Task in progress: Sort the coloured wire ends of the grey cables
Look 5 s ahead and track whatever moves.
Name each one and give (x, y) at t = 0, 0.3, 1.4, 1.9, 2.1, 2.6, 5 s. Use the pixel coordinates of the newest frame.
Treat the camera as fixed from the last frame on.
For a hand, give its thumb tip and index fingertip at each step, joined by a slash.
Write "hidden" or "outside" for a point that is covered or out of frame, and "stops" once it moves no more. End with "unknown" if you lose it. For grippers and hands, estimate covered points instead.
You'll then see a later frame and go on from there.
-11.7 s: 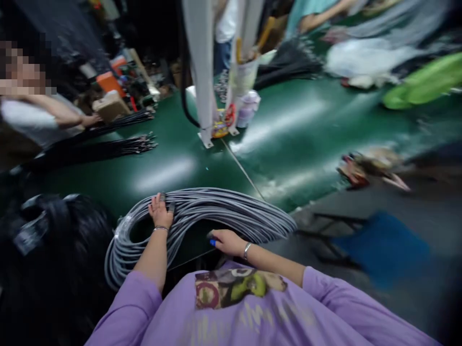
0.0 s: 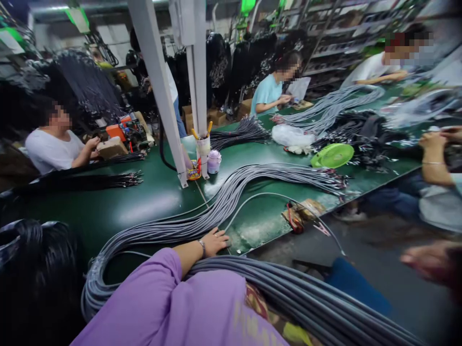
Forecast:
long grey cable bundle: (213, 210) (210, 204) (272, 162) (271, 159) (269, 160) (266, 163) (214, 192)
looped grey cable bundle: hidden (315, 283) (350, 227) (349, 213) (344, 208) (309, 200) hidden
left hand: (222, 255)/(231, 247) (203, 231)/(215, 227) (286, 198)/(294, 193) (272, 164)/(270, 164) (270, 167)/(268, 162) (271, 173)/(275, 169) unknown

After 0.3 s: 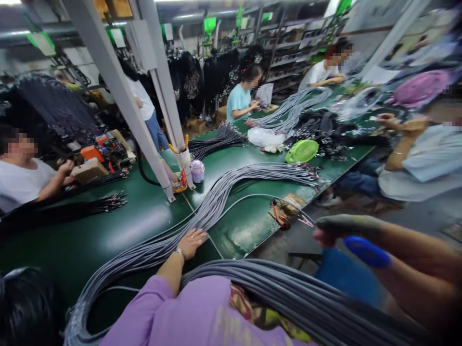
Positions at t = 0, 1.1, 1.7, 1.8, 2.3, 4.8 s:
long grey cable bundle: (199, 216) (248, 168) (249, 164) (248, 165) (246, 167) (203, 202)
looped grey cable bundle: (296, 293) (323, 221) (321, 206) (316, 203) (288, 198) hidden
left hand: (196, 245)/(207, 239) (270, 198)/(276, 192) (252, 167)/(251, 167) (250, 170)/(248, 165) (253, 175)/(256, 171) unknown
right hand: (346, 242)/(325, 226) (327, 197)/(310, 201) (320, 188)/(306, 192) (316, 186)/(302, 190) (303, 188)/(291, 192) unknown

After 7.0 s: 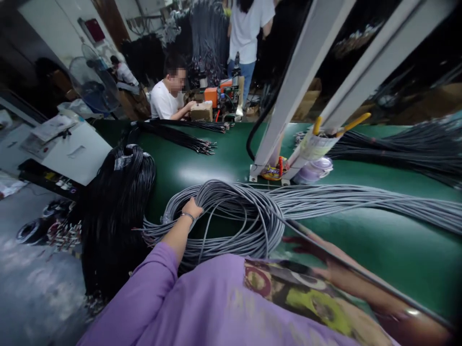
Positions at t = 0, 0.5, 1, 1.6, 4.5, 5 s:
looped grey cable bundle: (224, 221) (215, 223) (206, 218) (220, 218) (220, 193) (211, 194)
left hand: (201, 210)/(197, 202) (182, 226)/(175, 215) (193, 233)/(193, 221) (184, 232)/(189, 223) (171, 193)/(166, 193) (170, 209)/(170, 211)

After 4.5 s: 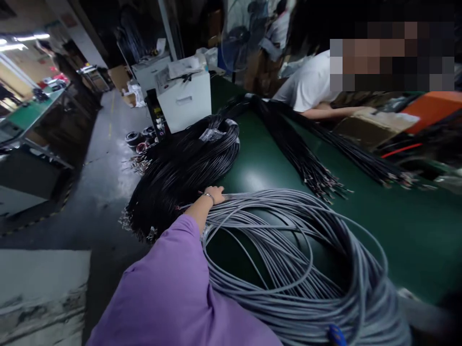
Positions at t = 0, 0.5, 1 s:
looped grey cable bundle: (296, 259) (282, 249) (268, 270)
left hand: (232, 198)/(226, 192) (218, 213)/(217, 213) (209, 214)/(210, 208)

